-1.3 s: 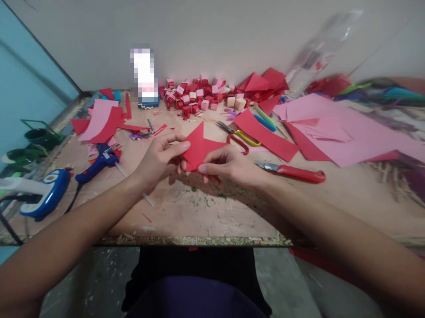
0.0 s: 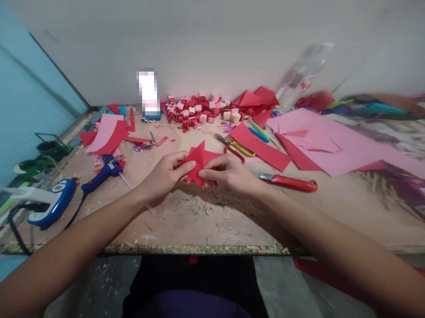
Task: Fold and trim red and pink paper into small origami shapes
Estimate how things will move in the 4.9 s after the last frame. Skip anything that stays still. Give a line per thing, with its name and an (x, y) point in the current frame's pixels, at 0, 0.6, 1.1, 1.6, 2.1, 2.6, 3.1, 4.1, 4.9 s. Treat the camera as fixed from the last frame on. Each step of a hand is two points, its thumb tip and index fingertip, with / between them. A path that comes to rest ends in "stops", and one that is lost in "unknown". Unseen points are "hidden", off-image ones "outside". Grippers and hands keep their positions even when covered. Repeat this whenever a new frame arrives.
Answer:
red folded paper triangle: (196, 163) (197, 174) (200, 173) (204, 178) (199, 180) (180, 160) (170, 148) (260, 99) (258, 100)
red rectangular paper sheet: (212, 157) (212, 157) (212, 157) (212, 157) (212, 157) (212, 157) (212, 157) (212, 157) (204, 164)
left hand: (199, 162)/(192, 171) (200, 171)/(196, 178) (203, 171)/(196, 178) (211, 178)/(204, 185) (203, 167)/(198, 170) (178, 141)/(173, 147) (162, 133)/(158, 141) (198, 183)/(194, 183) (206, 172)/(206, 179)
right hand: (197, 173)/(203, 185) (200, 165)/(211, 178) (208, 155)/(212, 166) (231, 131)/(230, 141) (195, 164)/(204, 176) (198, 166)/(203, 181) (215, 149)/(218, 160) (264, 93)/(269, 94) (217, 159)/(211, 150)

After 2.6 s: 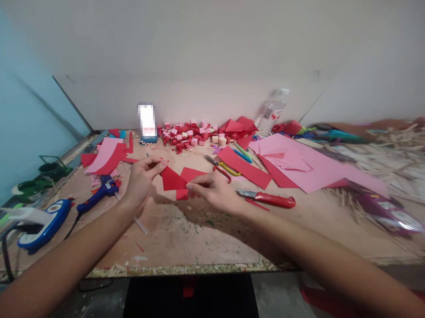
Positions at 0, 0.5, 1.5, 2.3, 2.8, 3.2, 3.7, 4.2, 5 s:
red folded paper triangle: (171, 179) (163, 168) (240, 127) stops
red rectangular paper sheet: (193, 175) (193, 175) (193, 175) (189, 183) (191, 169) (191, 166) (178, 162) (178, 164) (180, 175)
left hand: (169, 163)/(165, 168) (156, 157)/(152, 163) (188, 200)/(185, 201) (194, 190)/(194, 196) (199, 197)/(199, 181) (190, 180)/(191, 181) (180, 163)/(179, 166) (182, 166)/(178, 159) (182, 168)/(182, 176)
right hand: (186, 185)/(191, 198) (201, 170)/(204, 179) (241, 123)/(245, 125) (205, 178)/(200, 170) (196, 171)/(200, 170) (199, 164)/(202, 162) (180, 169)/(178, 165) (185, 165)/(184, 162) (183, 165)/(185, 166)

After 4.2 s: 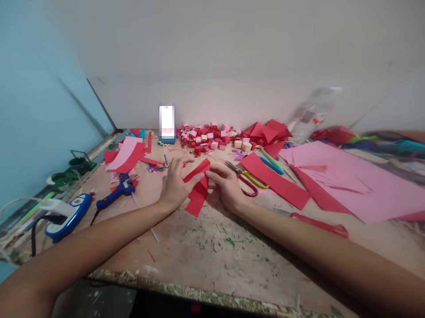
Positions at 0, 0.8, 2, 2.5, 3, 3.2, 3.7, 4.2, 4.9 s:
red rectangular paper sheet: (199, 174) (202, 187) (204, 193) (204, 191) (204, 193) (205, 192) (204, 189) (201, 187) (204, 183)
left hand: (201, 174)/(197, 166) (201, 175)/(199, 184) (202, 181)/(197, 189) (203, 178)/(198, 188) (204, 180)/(198, 190) (205, 180)/(198, 190) (202, 177)/(197, 187) stops
right hand: (204, 174)/(203, 169) (202, 173)/(204, 174) (207, 170)/(210, 173) (207, 170)/(211, 173) (209, 169)/(214, 174) (212, 166)/(217, 172) (205, 171)/(209, 176) (201, 173)/(204, 180) (205, 172)/(207, 178)

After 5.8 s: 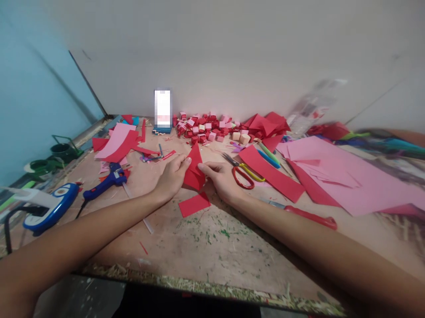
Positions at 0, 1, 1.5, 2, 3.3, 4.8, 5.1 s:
red rectangular paper sheet: (195, 170) (196, 173) (200, 180) (201, 186) (191, 164) (211, 189) (212, 189)
blue hot glue gun: (110, 180) (110, 180) (110, 180) (110, 180) (110, 180) (100, 176) (78, 187)
left hand: (191, 159)/(187, 169) (193, 160)/(189, 170) (200, 165)/(193, 176) (203, 170)/(195, 180) (184, 149)/(187, 166) (88, 186)/(100, 175) (67, 197)/(80, 186)
right hand: (197, 164)/(199, 176) (197, 164)/(198, 177) (203, 159)/(204, 175) (207, 156)/(211, 177) (207, 165)/(198, 165) (219, 186)/(223, 194) (220, 186)/(224, 195)

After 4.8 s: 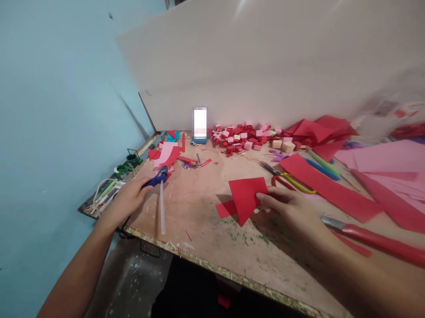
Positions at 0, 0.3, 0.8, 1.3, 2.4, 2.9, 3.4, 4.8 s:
red rectangular paper sheet: (246, 195) (247, 196) (247, 195) hidden (240, 200) (240, 204) (238, 211) (240, 218)
blue hot glue gun: (158, 178) (148, 184) (147, 184) (149, 179) (151, 188) stops
left hand: (152, 185)/(157, 178) (143, 190)/(146, 184) (140, 197)/(140, 190) (148, 190)/(148, 187) (240, 200)/(241, 198) (234, 197)/(235, 197) (240, 201)/(237, 203) (237, 205)/(241, 213)

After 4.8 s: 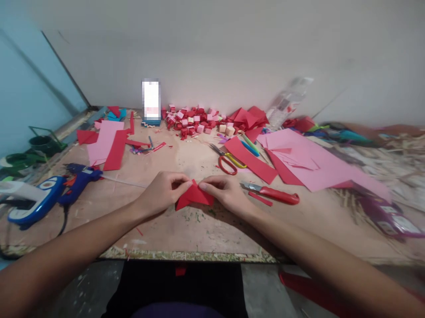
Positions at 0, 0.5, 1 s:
red rectangular paper sheet: (194, 195) (190, 203) (190, 201)
left hand: (191, 184)/(194, 191) (199, 195)/(195, 198) (194, 189)/(191, 196)
right hand: (199, 185)/(196, 192) (197, 193)/(193, 197) (199, 193)/(196, 198)

